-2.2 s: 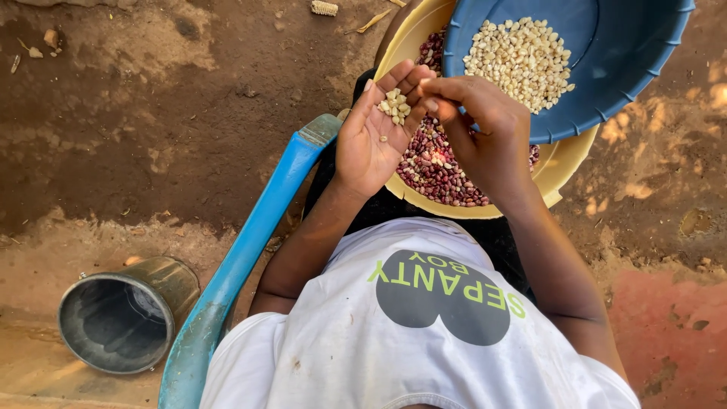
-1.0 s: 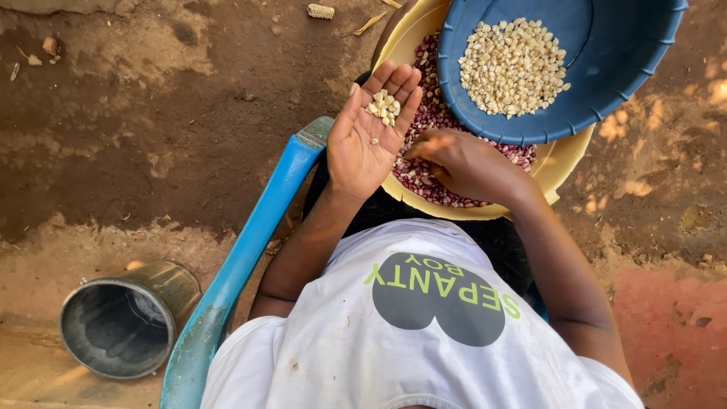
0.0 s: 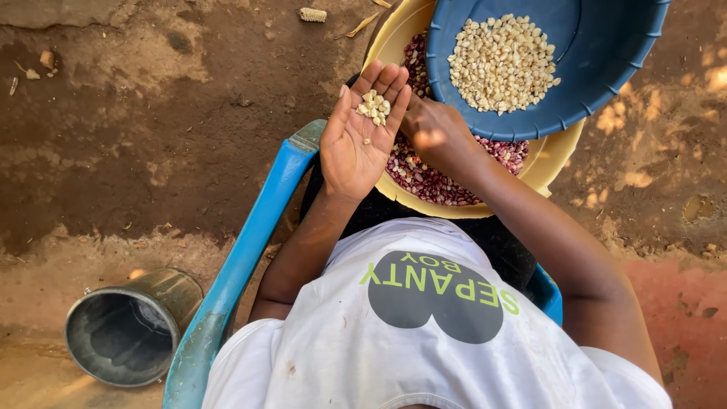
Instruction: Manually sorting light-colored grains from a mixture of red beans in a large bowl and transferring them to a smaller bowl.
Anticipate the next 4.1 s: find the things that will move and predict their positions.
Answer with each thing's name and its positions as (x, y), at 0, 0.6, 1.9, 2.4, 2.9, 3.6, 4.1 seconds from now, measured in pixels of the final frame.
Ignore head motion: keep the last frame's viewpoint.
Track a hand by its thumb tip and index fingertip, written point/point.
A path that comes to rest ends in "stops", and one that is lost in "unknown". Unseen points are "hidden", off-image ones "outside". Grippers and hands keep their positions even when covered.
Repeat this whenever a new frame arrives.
handful of pale maize kernels: (374, 107) (371, 105) (382, 94) (367, 110) stops
left hand: (345, 89)/(378, 66) (341, 88)/(373, 64) (365, 72)/(400, 51) (350, 86)/(373, 70) (354, 80)/(383, 65) (339, 86)/(369, 61) (340, 88)/(370, 64)
right hand: (415, 119)/(418, 130) (402, 122)/(407, 113) (384, 92)/(372, 78) (374, 345)/(341, 307) outside/(339, 392) (453, 185)/(447, 154) (403, 145)/(396, 138)

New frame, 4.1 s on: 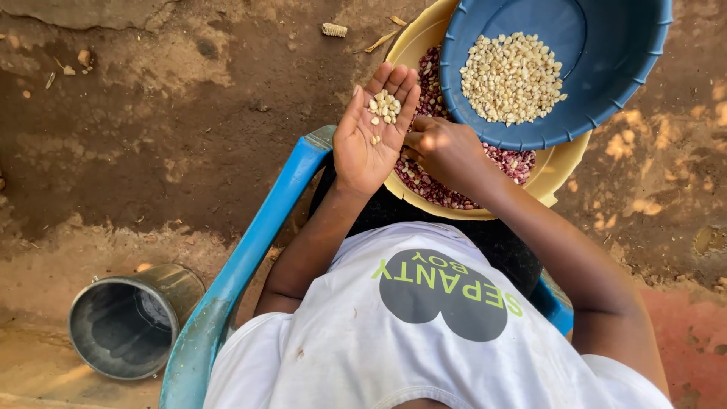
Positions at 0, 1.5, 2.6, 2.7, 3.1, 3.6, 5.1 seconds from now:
right hand: (413, 151)/(406, 143) (406, 162)/(391, 149) (426, 90)/(422, 92) (420, 121)/(411, 118) (397, 148)/(395, 132) (398, 147)/(395, 134) (402, 132)/(406, 125)

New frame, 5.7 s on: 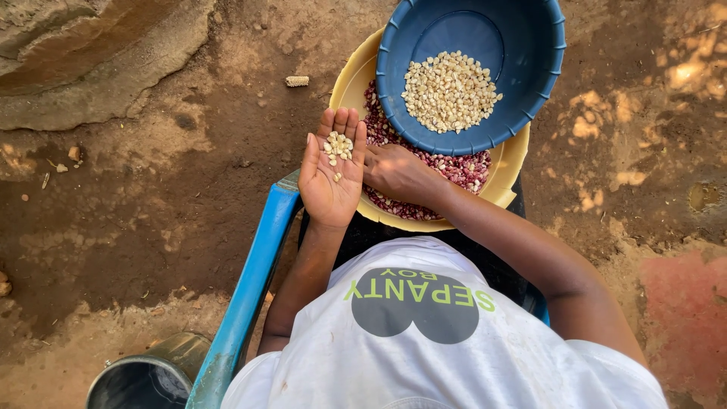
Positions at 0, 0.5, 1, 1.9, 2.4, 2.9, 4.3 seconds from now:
right hand: (361, 167)/(368, 164) (354, 177)/(364, 173) (353, 177)/(352, 167) (370, 175)/(364, 172) (368, 176)/(364, 171) (357, 185)/(372, 173) (373, 170)/(374, 169)

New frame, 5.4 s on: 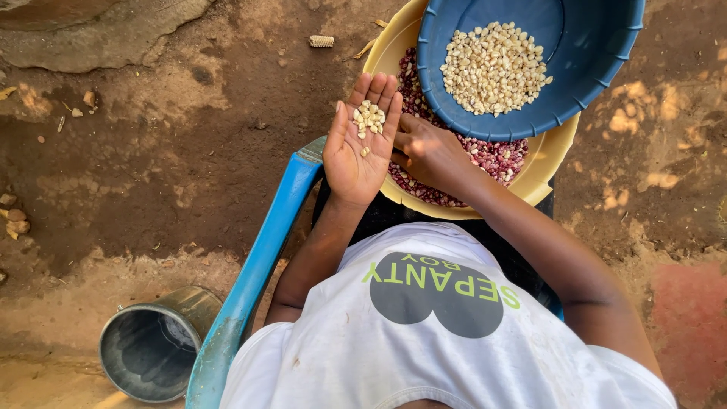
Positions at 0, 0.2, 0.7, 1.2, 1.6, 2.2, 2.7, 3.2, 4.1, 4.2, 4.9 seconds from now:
right hand: (398, 155)/(384, 138) (394, 152)/(387, 141) (399, 147)/(389, 131) (403, 136)/(395, 122) (395, 116)/(387, 102) (408, 117)/(398, 105) (401, 167)/(391, 150) (438, 165)/(429, 156) (447, 166)/(435, 153) (450, 163)/(436, 152) (447, 168)/(437, 157)

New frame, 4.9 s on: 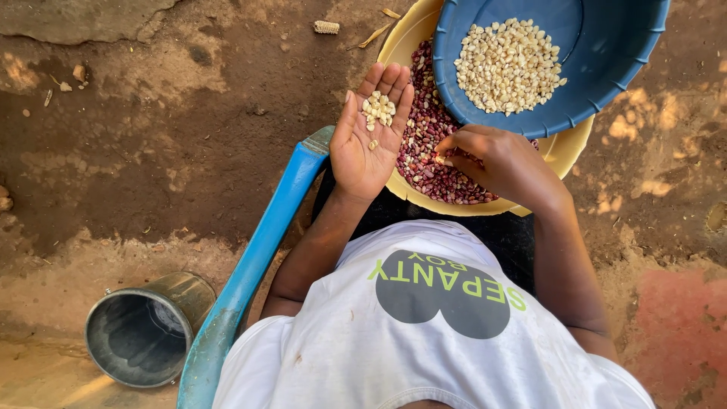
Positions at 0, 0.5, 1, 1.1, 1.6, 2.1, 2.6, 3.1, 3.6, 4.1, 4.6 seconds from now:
right hand: (456, 165)/(447, 152) (448, 162)/(438, 153) (443, 139)/(440, 131) (434, 125)/(430, 113) (421, 155)/(415, 147) (413, 161)/(411, 161) (422, 125)/(422, 115) (420, 139)/(417, 132) (418, 143)/(411, 138) (423, 126)/(418, 113) (424, 152)/(420, 145)

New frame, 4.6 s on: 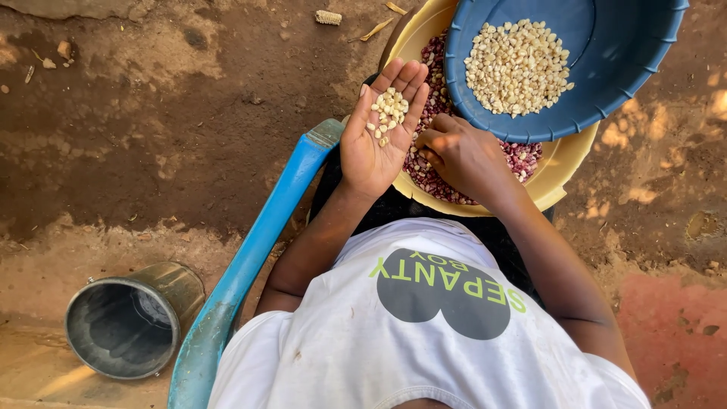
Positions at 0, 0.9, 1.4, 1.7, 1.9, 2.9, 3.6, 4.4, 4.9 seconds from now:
left hand: (365, 86)/(400, 61) (367, 87)/(402, 61) (361, 85)/(395, 57) (364, 87)/(397, 61) (366, 86)/(400, 60) (357, 86)/(385, 55) (358, 82)/(387, 50) (352, 86)/(382, 54) (361, 92)/(395, 64)
right hand: (430, 149)/(426, 143) (422, 146)/(410, 144) (418, 113)/(418, 92) (430, 124)/(419, 114) (419, 138)/(411, 125) (417, 108)/(412, 114) (407, 100)/(396, 105) (405, 100)/(415, 97) (444, 98)/(437, 95)

